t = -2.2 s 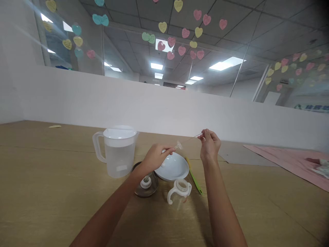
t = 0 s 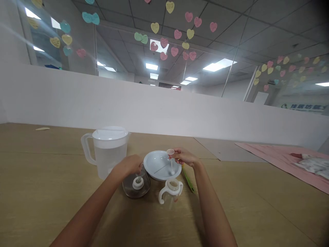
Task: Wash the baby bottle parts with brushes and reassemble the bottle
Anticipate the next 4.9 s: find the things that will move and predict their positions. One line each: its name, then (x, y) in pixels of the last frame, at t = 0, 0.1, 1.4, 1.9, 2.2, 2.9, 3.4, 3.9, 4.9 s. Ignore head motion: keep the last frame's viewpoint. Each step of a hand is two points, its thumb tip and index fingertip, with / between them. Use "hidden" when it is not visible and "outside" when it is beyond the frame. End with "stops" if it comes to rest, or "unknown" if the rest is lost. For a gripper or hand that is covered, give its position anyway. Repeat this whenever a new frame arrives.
white collar ring with nipple: (138, 183) (138, 183) (137, 171) (142, 156) (144, 145) (159, 146) (163, 145) (164, 147) (159, 149)
clear vent insert with tube: (170, 154) (171, 155) (168, 160) (172, 168) (172, 174) (174, 180) stops
left hand: (137, 173)/(138, 175) (138, 177)/(138, 177) (135, 168)/(137, 170) (141, 152)/(141, 155) (142, 142)/(141, 145) (154, 147)/(154, 146) (155, 146)/(158, 146) (155, 144)/(159, 146) (158, 151)/(159, 152)
right hand: (171, 158)/(169, 156) (171, 160)/(169, 159) (171, 161)/(169, 165) (176, 178)/(168, 169) (178, 179)/(169, 169) (161, 159)/(160, 137) (155, 150)/(154, 142) (156, 153)/(154, 143) (158, 152)/(154, 148)

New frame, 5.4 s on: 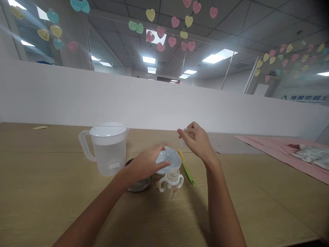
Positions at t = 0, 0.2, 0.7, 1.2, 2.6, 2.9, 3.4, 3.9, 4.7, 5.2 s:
clear baby bottle with white handles: (171, 184) (173, 185) (172, 185) (171, 185) (166, 184) (166, 184) (165, 184) (165, 185) (163, 183) (161, 182)
white collar ring with nipple: (187, 132) (189, 142) (186, 163) (179, 164) (167, 173) (167, 175) (166, 175) (165, 177) (165, 171) (163, 172)
clear bottle cap: (140, 167) (140, 167) (140, 167) (140, 167) (140, 167) (140, 167) (140, 167) (140, 167) (140, 167) (146, 153)
left hand: (171, 161)/(170, 147) (178, 178)/(181, 174) (176, 175)/(179, 176) (175, 179)/(173, 153) (166, 192)/(168, 178) (164, 191)/(172, 175) (164, 191)/(170, 171) (164, 191)/(166, 176) (138, 166)/(141, 160) (141, 158)/(142, 154)
right hand: (179, 130)/(181, 139) (185, 130)/(184, 141) (182, 157)/(180, 156) (184, 160)/(174, 160) (169, 168)/(163, 167) (166, 166)/(164, 165) (166, 171)/(163, 163) (162, 167)/(160, 161) (159, 174)/(164, 171) (153, 180)/(163, 171)

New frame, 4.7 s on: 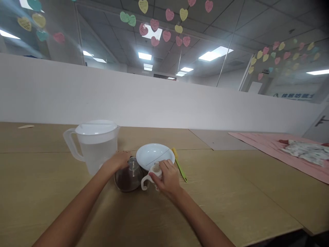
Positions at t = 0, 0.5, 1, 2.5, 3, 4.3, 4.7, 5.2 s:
clear bottle cap: (133, 164) (133, 152) (156, 167) (155, 166) (154, 167) (157, 167) (158, 165) (151, 156)
left hand: (130, 165)/(133, 159) (132, 157)/(133, 153) (152, 170)/(158, 166) (151, 176)/(159, 162) (150, 177)/(158, 164) (157, 173)/(165, 155) (158, 172)/(166, 154) (145, 158)/(158, 146)
right hand: (150, 173)/(156, 170) (144, 179)/(155, 170) (145, 180)/(155, 159) (148, 172)/(156, 168) (148, 172)/(156, 169) (150, 177)/(158, 155) (150, 176)/(158, 154) (147, 178)/(157, 154)

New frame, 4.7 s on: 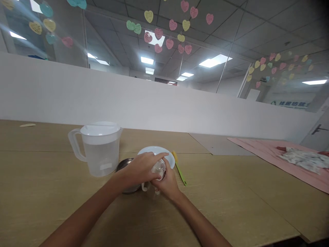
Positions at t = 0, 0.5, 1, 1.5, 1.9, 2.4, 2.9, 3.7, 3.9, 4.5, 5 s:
white collar ring with nipple: (159, 173) (156, 173) (156, 174) (156, 174) (156, 174) (157, 174) (158, 174) (158, 172) (158, 174) (158, 174) (156, 157)
clear bottle cap: (159, 167) (152, 158) hidden hidden hidden hidden hidden hidden hidden hidden hidden
left hand: (159, 174)/(168, 157) (147, 160)/(160, 149) (146, 174)/(158, 165) (152, 165)/(159, 157) (152, 181)/(161, 156) (154, 177)/(163, 157) (155, 179)/(162, 158) (161, 176)/(162, 151) (158, 168)/(165, 150) (157, 161)/(161, 155) (152, 147)/(156, 140)
right hand: (151, 178)/(159, 157) (148, 180)/(158, 156) (149, 181)/(155, 159) (148, 181)/(156, 157) (150, 182)/(157, 157) (151, 180)/(157, 159) (153, 180)/(158, 159) (152, 180)/(159, 158) (151, 179)/(159, 158) (149, 179)/(157, 160) (147, 179)/(155, 167)

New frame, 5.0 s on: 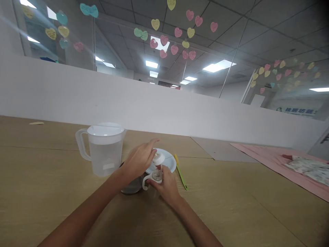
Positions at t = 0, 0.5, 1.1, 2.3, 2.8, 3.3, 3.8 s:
white collar ring with nipple: (158, 158) (157, 152) (156, 152) (155, 154) (161, 161) (168, 169) (171, 171)
clear vent insert with tube: (158, 172) (155, 172) (159, 166) (169, 160) hidden hidden hidden
left hand: (155, 149)/(158, 142) (151, 145)/(156, 137) (150, 145)/(154, 138) (151, 147)/(155, 141) (156, 157)/(163, 150) (170, 171)/(171, 164) (168, 169)/(176, 163)
right hand: (149, 181)/(156, 169) (157, 171)/(152, 173) (163, 164)/(158, 165) (170, 163)/(168, 160) (168, 168)/(167, 158) (164, 174)/(171, 162) (167, 176)/(173, 166)

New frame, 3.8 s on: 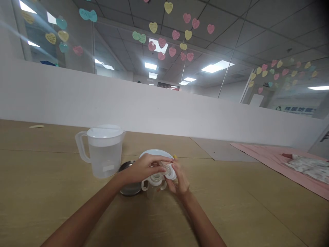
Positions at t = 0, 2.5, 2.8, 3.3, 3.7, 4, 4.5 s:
translucent lidded pitcher: (105, 151) hidden (116, 145) (126, 139) (128, 139) stops
right hand: (167, 177)/(173, 167) (166, 169)/(167, 165) unknown

